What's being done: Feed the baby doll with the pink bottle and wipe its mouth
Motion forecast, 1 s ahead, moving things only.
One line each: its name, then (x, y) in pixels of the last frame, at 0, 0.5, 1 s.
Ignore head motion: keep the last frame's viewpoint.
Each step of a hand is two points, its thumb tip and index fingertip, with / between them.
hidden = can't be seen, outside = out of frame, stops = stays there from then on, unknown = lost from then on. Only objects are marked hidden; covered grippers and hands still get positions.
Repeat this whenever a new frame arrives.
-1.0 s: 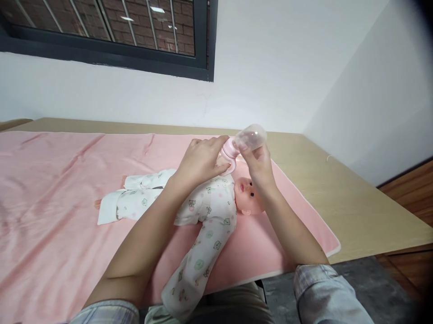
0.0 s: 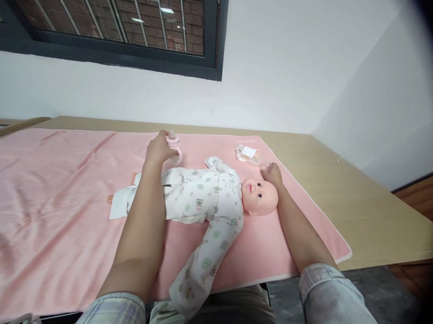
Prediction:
left hand: (176, 155)/(171, 137) (186, 155)/(167, 146) (184, 154)/(163, 131)
right hand: (262, 170)/(269, 164) (267, 163)/(273, 160) (271, 161)/(274, 159)

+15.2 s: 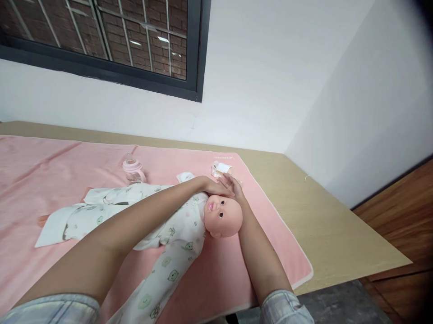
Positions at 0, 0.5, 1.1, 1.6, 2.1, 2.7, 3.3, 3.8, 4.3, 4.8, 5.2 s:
white tissue: (223, 168) (223, 168) (224, 168) (203, 187) (198, 181) (200, 199) (203, 211) (201, 206) (206, 199) (207, 199) (206, 205)
right hand: (228, 176)/(226, 174) (229, 175)/(226, 172) (234, 158)/(233, 164) (210, 186)/(216, 177) (209, 176)/(207, 173) (220, 172)/(219, 172) (217, 185)/(218, 185) stops

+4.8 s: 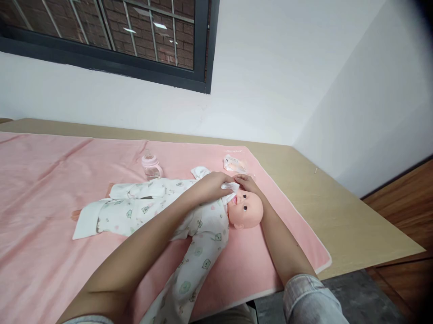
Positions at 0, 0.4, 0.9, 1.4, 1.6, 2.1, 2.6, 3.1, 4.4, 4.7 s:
white tissue: (230, 192) (232, 197) (231, 195) (229, 192) (227, 192) (227, 199) (228, 204) (227, 205) (229, 194) (228, 189)
left hand: (230, 192)/(229, 194) (232, 197)/(224, 195) (230, 194)/(223, 195) (232, 191)/(220, 189) (231, 192)/(220, 188) (229, 196)/(232, 193) (229, 199)/(232, 197) (230, 201)/(230, 199) (226, 193)/(236, 195) (229, 185)/(235, 184)

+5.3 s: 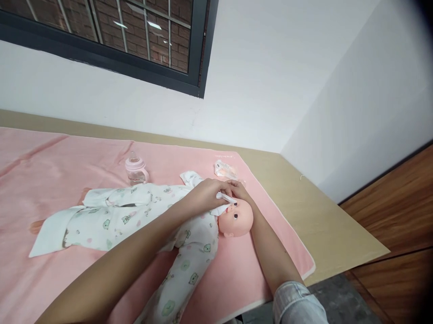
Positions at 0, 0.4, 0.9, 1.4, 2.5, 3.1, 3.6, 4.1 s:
white tissue: (223, 202) (224, 204) (220, 198) (208, 182) (231, 169) (226, 168) stops
left hand: (226, 200)/(230, 201) (226, 203)/(231, 203) (221, 196)/(224, 191) (212, 182)/(211, 181) (137, 154)/(122, 145) (139, 174)/(136, 167) (140, 177)/(137, 172) (141, 168)/(131, 161)
right hand: (224, 187)/(224, 186) (224, 188)/(224, 186) (226, 184)/(225, 183) (231, 180)/(227, 186) (235, 167)/(233, 162) (233, 169)/(232, 166) (243, 181)/(245, 174) (239, 186)/(250, 177)

